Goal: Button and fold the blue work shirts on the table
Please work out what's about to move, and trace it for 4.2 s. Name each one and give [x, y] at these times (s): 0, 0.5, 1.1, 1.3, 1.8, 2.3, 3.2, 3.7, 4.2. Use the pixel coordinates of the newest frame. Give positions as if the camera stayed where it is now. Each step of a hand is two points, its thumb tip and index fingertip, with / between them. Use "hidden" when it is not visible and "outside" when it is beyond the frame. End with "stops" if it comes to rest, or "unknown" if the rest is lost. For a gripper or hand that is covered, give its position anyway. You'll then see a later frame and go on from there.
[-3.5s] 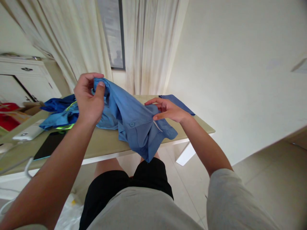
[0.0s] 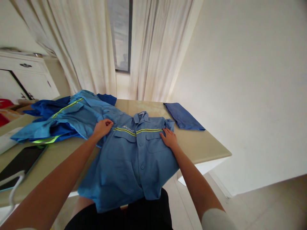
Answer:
blue work shirt with yellow stripes: [134, 153] [134, 152] [134, 153] [134, 150] [139, 149] [139, 147] [139, 148] [134, 147] [135, 146]
left hand: [111, 123]/[111, 123] [97, 117]/[94, 117] [113, 129]/[110, 123] [119, 126]/[120, 119] [132, 121]/[133, 120] [143, 118]/[143, 119] [141, 115]/[144, 114] [124, 124]/[122, 119] [121, 120]/[123, 117]
right hand: [161, 132]/[163, 128] [165, 130]/[167, 127] [145, 120]/[146, 119] [145, 120]/[146, 119] [148, 120]/[148, 119] [148, 119]/[146, 118] [140, 123]/[143, 125] [140, 117]/[142, 120] [139, 133]/[140, 132]

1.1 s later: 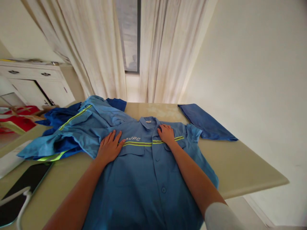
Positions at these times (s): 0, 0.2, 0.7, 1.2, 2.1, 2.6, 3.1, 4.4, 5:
blue work shirt with yellow stripes: [146, 169] [147, 166] [152, 164] [152, 163] [152, 163] [146, 161] [147, 162] [152, 160] [152, 160]
left hand: [122, 140]/[120, 132] [129, 136]/[130, 128] [143, 129]/[144, 127] [156, 125]/[155, 126] [154, 121]/[157, 120] [135, 134]/[132, 126] [131, 129]/[133, 125] [154, 141]/[154, 142] [153, 138]/[154, 141]
right hand: [158, 128]/[159, 125] [158, 128]/[159, 126] [161, 127]/[161, 126] [162, 127]/[159, 125] [152, 132]/[155, 133] [152, 124]/[154, 127] [152, 145]/[153, 144] [155, 143]/[156, 142] [156, 143]/[155, 143]

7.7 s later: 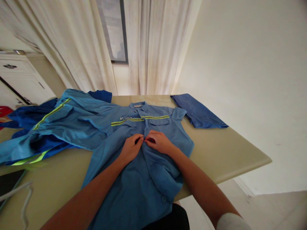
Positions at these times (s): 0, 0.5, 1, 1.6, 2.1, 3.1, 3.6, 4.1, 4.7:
blue work shirt with yellow stripes: [141, 148] [142, 150] [142, 149] [142, 150] [142, 150] [141, 149] [138, 155] [143, 163] [138, 156]
left hand: [143, 138]/[146, 139] [142, 138]/[144, 139] [142, 138]/[145, 139] [142, 138]/[145, 138] [143, 138]/[146, 139] [144, 139]/[147, 139] [147, 147]/[149, 139] [148, 156]/[150, 157] [156, 162]/[154, 169]
right hand: [146, 142]/[146, 142] [144, 140]/[145, 141] [145, 141]/[144, 142] [144, 140]/[147, 141] [144, 139]/[149, 139] [146, 142]/[149, 140] [151, 146]/[154, 148] [178, 192]/[172, 198] [155, 167]/[155, 168]

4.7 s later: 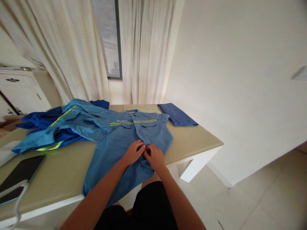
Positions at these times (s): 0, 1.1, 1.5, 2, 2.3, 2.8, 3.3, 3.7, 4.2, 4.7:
blue work shirt with yellow stripes: [132, 142] [131, 145] [132, 145] [131, 146] [130, 147] [135, 148] [140, 148] [138, 146] [136, 146] [136, 145]
left hand: [145, 144]/[143, 150] [148, 150]/[148, 142] [144, 144]/[144, 138] [144, 153]/[148, 159] [149, 131]/[150, 135] [140, 110]/[142, 112] [136, 141]/[135, 142] [124, 146]/[122, 137] [126, 143]/[125, 134] [125, 144]/[125, 135]
right hand: [144, 150]/[144, 151] [145, 164]/[148, 150] [182, 156]/[177, 153] [147, 176]/[143, 163] [157, 149]/[159, 137] [171, 136]/[170, 134] [199, 174]/[195, 170] [162, 141]/[161, 135] [142, 122]/[145, 121] [137, 120]/[139, 121]

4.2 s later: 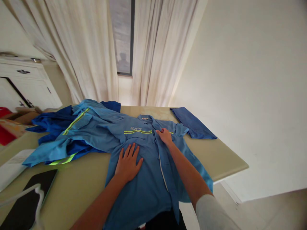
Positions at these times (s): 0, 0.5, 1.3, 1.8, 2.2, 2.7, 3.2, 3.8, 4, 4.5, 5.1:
blue work shirt with yellow stripes: [151, 161] [152, 161] [152, 155] stops
left hand: [141, 158]/[140, 146] [141, 159]/[140, 148] [149, 132]/[150, 131] [150, 131]/[151, 131] [149, 131]/[151, 131] [148, 132]/[150, 131] [148, 132]/[149, 132] [150, 130]/[149, 129] [148, 130]/[148, 128] [149, 132]/[151, 131] [149, 133]/[149, 132]
right hand: [157, 131]/[160, 130] [151, 129]/[153, 129] [153, 128]/[153, 129] [154, 129]/[153, 127] [153, 130]/[152, 127] [152, 130]/[150, 128] stops

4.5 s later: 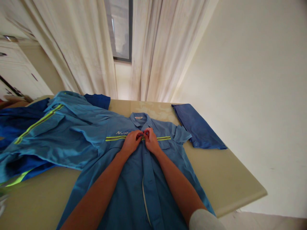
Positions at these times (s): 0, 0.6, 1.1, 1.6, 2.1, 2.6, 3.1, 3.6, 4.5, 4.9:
blue work shirt with yellow stripes: [141, 168] [139, 168] [139, 169] [139, 171] [140, 173] stops
left hand: [141, 137]/[143, 135] [140, 138]/[141, 136] [139, 137]/[140, 134] [140, 137]/[141, 136] [142, 140]/[142, 136] [142, 154]/[141, 152] [140, 154]/[143, 154] [141, 155]/[144, 154] [141, 152]/[140, 150] [142, 155]/[144, 153]
right hand: [145, 136]/[144, 132] [143, 135]/[142, 132] [143, 137]/[142, 131] [146, 143]/[147, 143] [147, 153]/[147, 151] [148, 153]/[148, 152] [145, 154]/[145, 154] [145, 154]/[145, 156] [144, 154]/[143, 155] [145, 151]/[144, 154]

